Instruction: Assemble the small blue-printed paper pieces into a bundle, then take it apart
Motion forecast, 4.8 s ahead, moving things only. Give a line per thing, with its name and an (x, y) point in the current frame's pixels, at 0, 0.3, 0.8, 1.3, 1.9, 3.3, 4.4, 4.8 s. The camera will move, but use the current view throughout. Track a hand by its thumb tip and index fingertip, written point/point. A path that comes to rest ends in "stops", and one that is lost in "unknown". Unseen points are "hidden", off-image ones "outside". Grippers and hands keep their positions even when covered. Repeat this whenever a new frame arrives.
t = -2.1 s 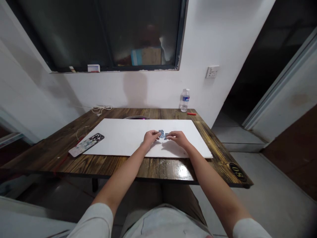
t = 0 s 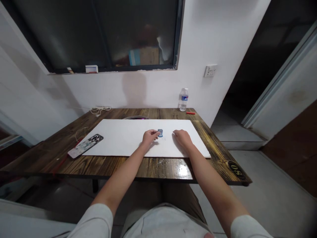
bundle of blue-printed paper pieces: (160, 133) (160, 133) (160, 133) (160, 133) (160, 133) (171, 130) (170, 132) (169, 133)
left hand: (161, 132)/(159, 133) (161, 133)/(159, 133) (161, 133)/(159, 134) (161, 133)/(159, 133) (161, 133)/(159, 134) (158, 138)/(158, 139) (157, 142)/(160, 143) (162, 139)/(164, 136)
right hand: (175, 134)/(174, 133) (177, 134)/(175, 132) (178, 135)/(175, 132) (178, 134)/(174, 132) (167, 133)/(166, 133) (170, 128)/(172, 131) (168, 130)/(171, 132) (167, 132)/(170, 134)

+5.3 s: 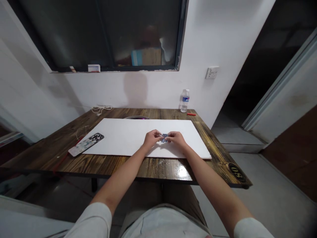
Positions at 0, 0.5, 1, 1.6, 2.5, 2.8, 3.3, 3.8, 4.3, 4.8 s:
bundle of blue-printed paper pieces: (164, 138) (164, 137) (172, 130) (170, 131) (165, 136) (168, 132) stops
left hand: (164, 138)/(161, 135) (165, 137)/(162, 137) (151, 131)/(152, 129) (152, 138)/(153, 138) (162, 136)/(162, 133) (162, 138)/(163, 133) (164, 144)/(165, 143) (163, 142)/(164, 144) stops
right hand: (164, 138)/(166, 138) (164, 138)/(165, 138) (171, 129)/(173, 131) (168, 131)/(170, 133) (165, 137)/(166, 137) (168, 132)/(169, 134) stops

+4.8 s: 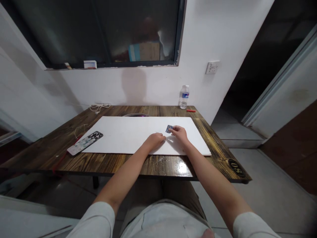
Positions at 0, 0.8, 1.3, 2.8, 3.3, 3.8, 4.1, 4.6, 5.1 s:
bundle of blue-printed paper pieces: (169, 129) (165, 134) (167, 132) (167, 132) (166, 132) (166, 132) (165, 134) (164, 133) (163, 135)
left hand: (163, 140)/(163, 142) (163, 135)/(164, 135) (156, 130)/(159, 130) (160, 140)/(161, 141) (159, 138)/(162, 137) (162, 137)/(163, 135) (162, 138)/(162, 133) (162, 137)/(161, 132) (162, 136)/(159, 128)
right hand: (169, 129)/(171, 131) (164, 135)/(164, 135) (165, 132)/(167, 133) (166, 133)/(167, 133) (166, 133)/(167, 134) (166, 133)/(167, 134) (165, 134)/(165, 134) (165, 134)/(166, 135) (163, 136)/(165, 137)

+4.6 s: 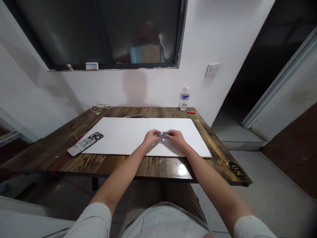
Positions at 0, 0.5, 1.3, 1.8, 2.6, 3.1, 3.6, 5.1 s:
left hand: (162, 139)/(161, 133) (162, 138)/(159, 130) (162, 136)/(161, 132) (157, 138)/(159, 137) (155, 136)/(159, 134) (160, 133)/(157, 132) (163, 135)/(160, 135) (162, 132)/(161, 132)

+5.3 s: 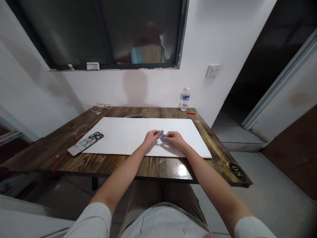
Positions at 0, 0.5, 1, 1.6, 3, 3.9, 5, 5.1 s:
bundle of blue-printed paper pieces: (162, 136) (162, 135) (164, 136) (164, 136) (164, 135) (160, 132) stops

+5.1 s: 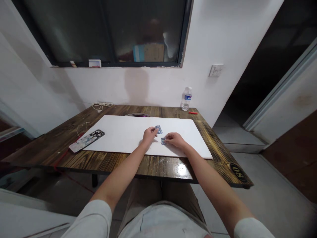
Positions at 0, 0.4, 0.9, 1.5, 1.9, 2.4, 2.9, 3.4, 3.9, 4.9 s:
bundle of blue-printed paper pieces: (158, 130) (164, 134) (161, 131) (165, 133) (163, 133) (160, 130) (166, 134) (164, 134) (161, 131) (164, 134)
left hand: (159, 129)/(158, 131) (164, 134)/(163, 135) (162, 131)/(160, 132) (166, 134)/(163, 135) (164, 132)/(162, 134) (161, 129)/(159, 131) (166, 135)/(164, 136) (166, 134)/(163, 135) (162, 130)/(160, 132) (165, 134)/(163, 135)
right hand: (164, 142)/(165, 140) (165, 136)/(167, 137) (164, 138)/(168, 138) (166, 134)/(167, 136) (166, 134)/(168, 137) (163, 140)/(168, 141) (166, 134)/(169, 136) (166, 134)/(168, 135) (164, 139)/(165, 139) (166, 133)/(167, 135)

